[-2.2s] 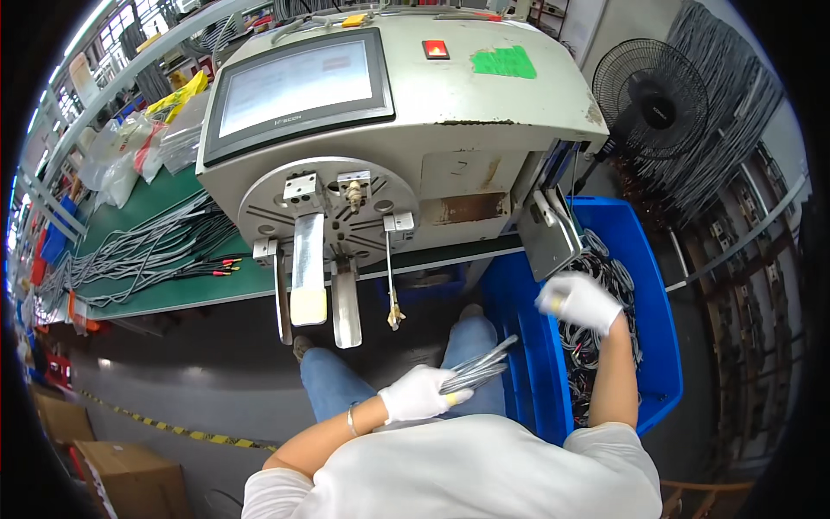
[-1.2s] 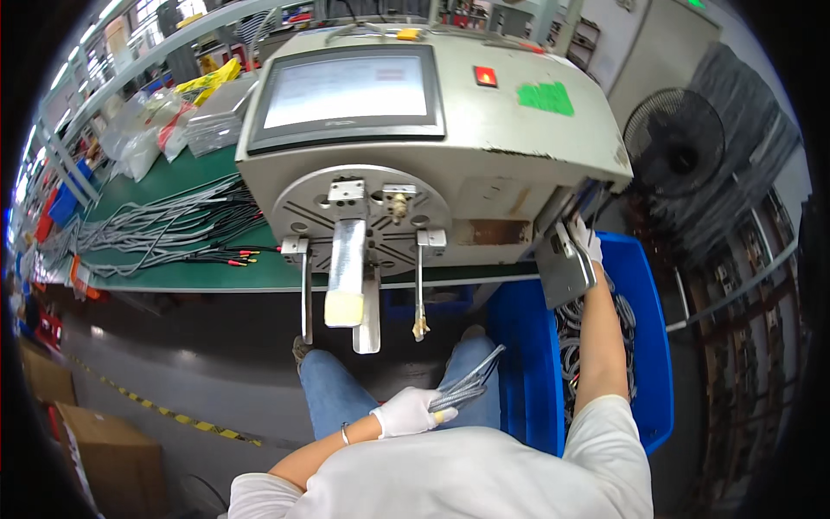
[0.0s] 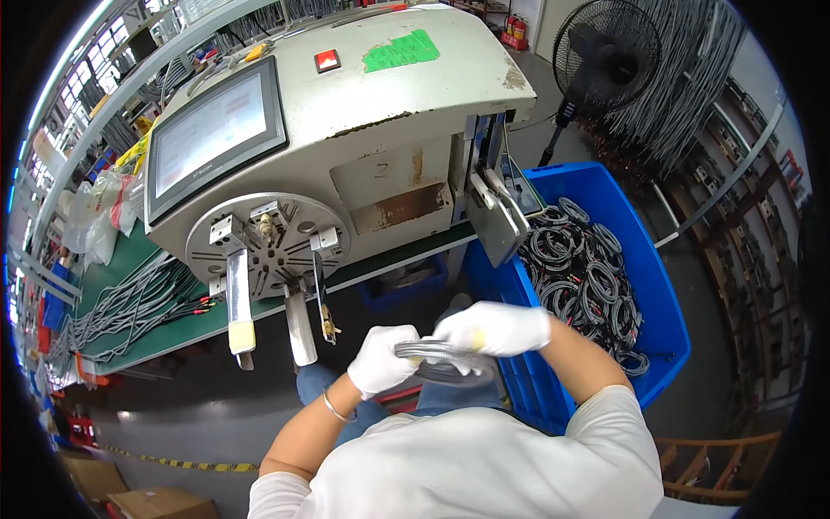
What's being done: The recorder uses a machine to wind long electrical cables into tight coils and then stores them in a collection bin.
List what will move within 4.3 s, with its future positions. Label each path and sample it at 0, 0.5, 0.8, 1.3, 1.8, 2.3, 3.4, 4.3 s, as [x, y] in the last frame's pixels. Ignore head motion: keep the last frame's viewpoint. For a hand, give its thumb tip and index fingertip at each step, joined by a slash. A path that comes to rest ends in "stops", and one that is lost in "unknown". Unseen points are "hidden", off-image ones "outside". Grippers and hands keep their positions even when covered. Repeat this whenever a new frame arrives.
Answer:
grey braided cable with red and black plugs: [444, 359] [549, 360] [581, 288] [510, 169] [513, 173] [517, 235] [462, 316] [469, 295]
left hand: [428, 353]/[414, 355] [543, 331]/[544, 328] [528, 239]/[524, 210] [486, 166]/[471, 156] [476, 175]/[466, 168] [465, 223]/[460, 189] [442, 347]/[434, 341] [460, 311]/[456, 294]
right hand: [448, 356]/[444, 361] [517, 287]/[507, 279] [558, 180]/[551, 195] [504, 157]/[505, 148] [510, 164]/[511, 160] [561, 184]/[566, 176] [476, 317]/[478, 305] [468, 296]/[471, 288]

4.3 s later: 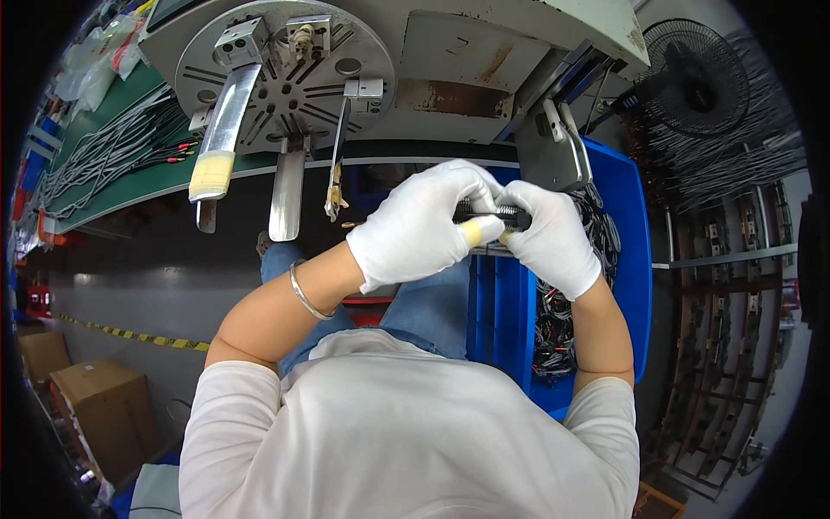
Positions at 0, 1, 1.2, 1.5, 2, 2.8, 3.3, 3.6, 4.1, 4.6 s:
grey braided cable with red and black plugs: [499, 221] [513, 238] [529, 237] [661, 188] [613, 115] [572, 96] [642, 131] [647, 187] hidden hidden
left hand: [484, 234]/[488, 213] [509, 242]/[495, 251] [538, 237]/[516, 234] [633, 245]/[643, 190] [595, 157]/[584, 146] [540, 91]/[533, 78] [593, 153]/[580, 155] [424, 275]/[421, 266] [137, 190]/[131, 188] [133, 122]/[135, 126]
right hand: [495, 222]/[501, 214] [517, 233]/[519, 219] [534, 212]/[535, 203] [656, 173]/[657, 161] [643, 115]/[628, 109] [570, 97]/[571, 95] [677, 159]/[668, 137] [669, 202]/[661, 194] [568, 234]/[560, 233] [603, 234]/[593, 229]

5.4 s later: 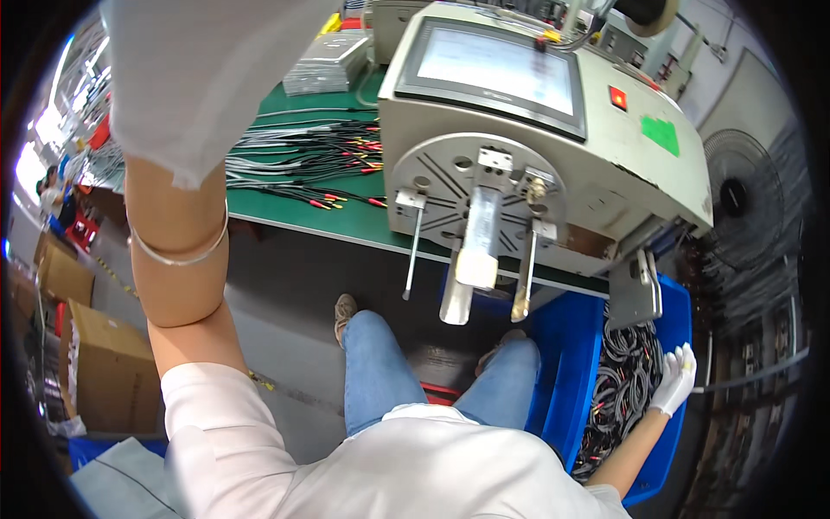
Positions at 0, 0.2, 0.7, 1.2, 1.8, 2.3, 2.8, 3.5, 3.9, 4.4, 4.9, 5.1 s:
grey braided cable with red and black plugs: [590, 29] [785, 144] [505, 274] [515, 238] [507, 182] [476, 188] [455, 189] [412, 207] [453, 210] [463, 228] [467, 239] [466, 242]
left hand: outside outside [481, 251]/[504, 251] [487, 221]/[507, 222] [493, 176]/[501, 164] [414, 195]/[420, 182] [385, 207]/[388, 197] [344, 243]/[347, 236] [332, 238]/[334, 230] [325, 255]/[328, 247] [326, 256]/[331, 248] [329, 257]/[335, 247]
right hand: [689, 351]/[687, 344] [693, 352]/[692, 340] [697, 301]/[690, 284] [612, 262]/[598, 250] [537, 237]/[549, 228] [533, 223]/[546, 224] [538, 214]/[548, 216] [580, 245]/[577, 249] [621, 270]/[615, 274] [631, 275]/[622, 281] stops

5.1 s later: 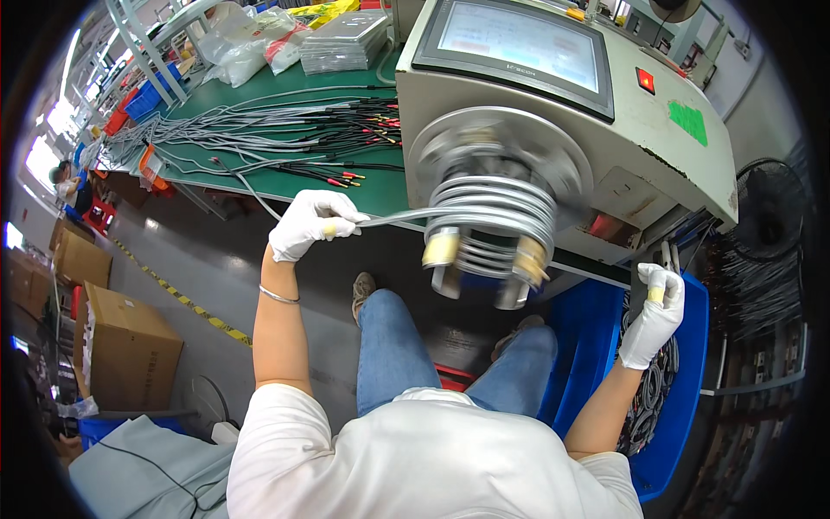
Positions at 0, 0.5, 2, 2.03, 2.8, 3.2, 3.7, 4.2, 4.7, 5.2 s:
grey braided cable with red and black plugs: [490, 221] [490, 230] [455, 371] [457, 367] [462, 360] [479, 339] [478, 345] [474, 352] [487, 361] [500, 363]
left hand: [349, 230]/[356, 220] [391, 245]/[405, 212] [439, 375]/[438, 371] [445, 370]/[441, 367] [461, 365]/[456, 363] [477, 326]/[474, 326] [475, 332]/[473, 334] [466, 344]/[463, 346] [478, 367]/[464, 365] [487, 367]/[472, 364]
right hand: [658, 269]/[649, 272] [647, 265]/[640, 267] [458, 368]/[468, 365] [458, 362]/[470, 357] [452, 351]/[473, 351] [488, 332]/[499, 328] [488, 354]/[493, 355] [483, 366]/[482, 361] [481, 377]/[482, 350] [486, 362]/[488, 353]

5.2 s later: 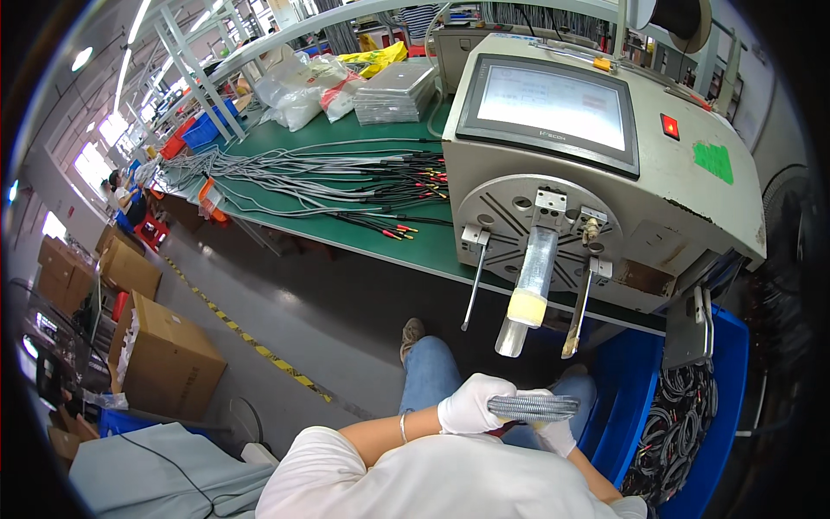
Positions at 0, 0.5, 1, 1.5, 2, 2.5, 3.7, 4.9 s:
grey braided cable with red and black plugs: [533, 407] [529, 391] [515, 387] [504, 377] [471, 370] [497, 394] [567, 447] [720, 290]
left hand: [519, 410]/[505, 407] [514, 393]/[503, 394] [492, 372]/[497, 374] [486, 366]/[485, 369] [456, 369]/[454, 379] [477, 402]/[472, 402] [576, 421]/[564, 415] [705, 295]/[700, 286]
right hand: [521, 406]/[523, 398] [530, 400]/[531, 396] [525, 433]/[527, 435] [533, 388]/[540, 399] [492, 377]/[507, 389] [520, 415]/[529, 417] [593, 375]/[600, 374] [721, 288]/[719, 281]

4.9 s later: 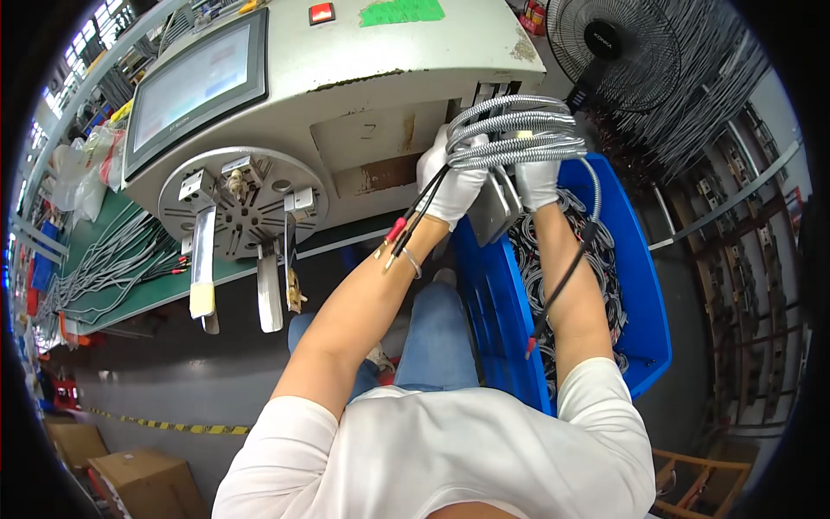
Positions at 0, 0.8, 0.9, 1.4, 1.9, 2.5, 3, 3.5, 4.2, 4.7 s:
grey braided cable with red and black plugs: [515, 135] [526, 187] [531, 273] [437, 312] [415, 303] [413, 315] [408, 315] [410, 302] [548, 228] [529, 143]
left hand: [490, 148]/[480, 142] [483, 164]/[476, 157] [478, 211]/[473, 190] [421, 364]/[403, 272] [396, 341]/[401, 306] [399, 342]/[395, 331] [402, 327]/[393, 325] [420, 319]/[402, 307] [458, 383]/[478, 365] [500, 170]/[491, 171]
right hand: [518, 132]/[513, 127] [514, 132]/[515, 126] [530, 154]/[521, 141] [454, 275]/[431, 259] [433, 289]/[424, 276] [419, 316]/[420, 300] [422, 302]/[416, 290] [410, 291]/[407, 275] [559, 198]/[556, 179] [552, 137]/[533, 147]

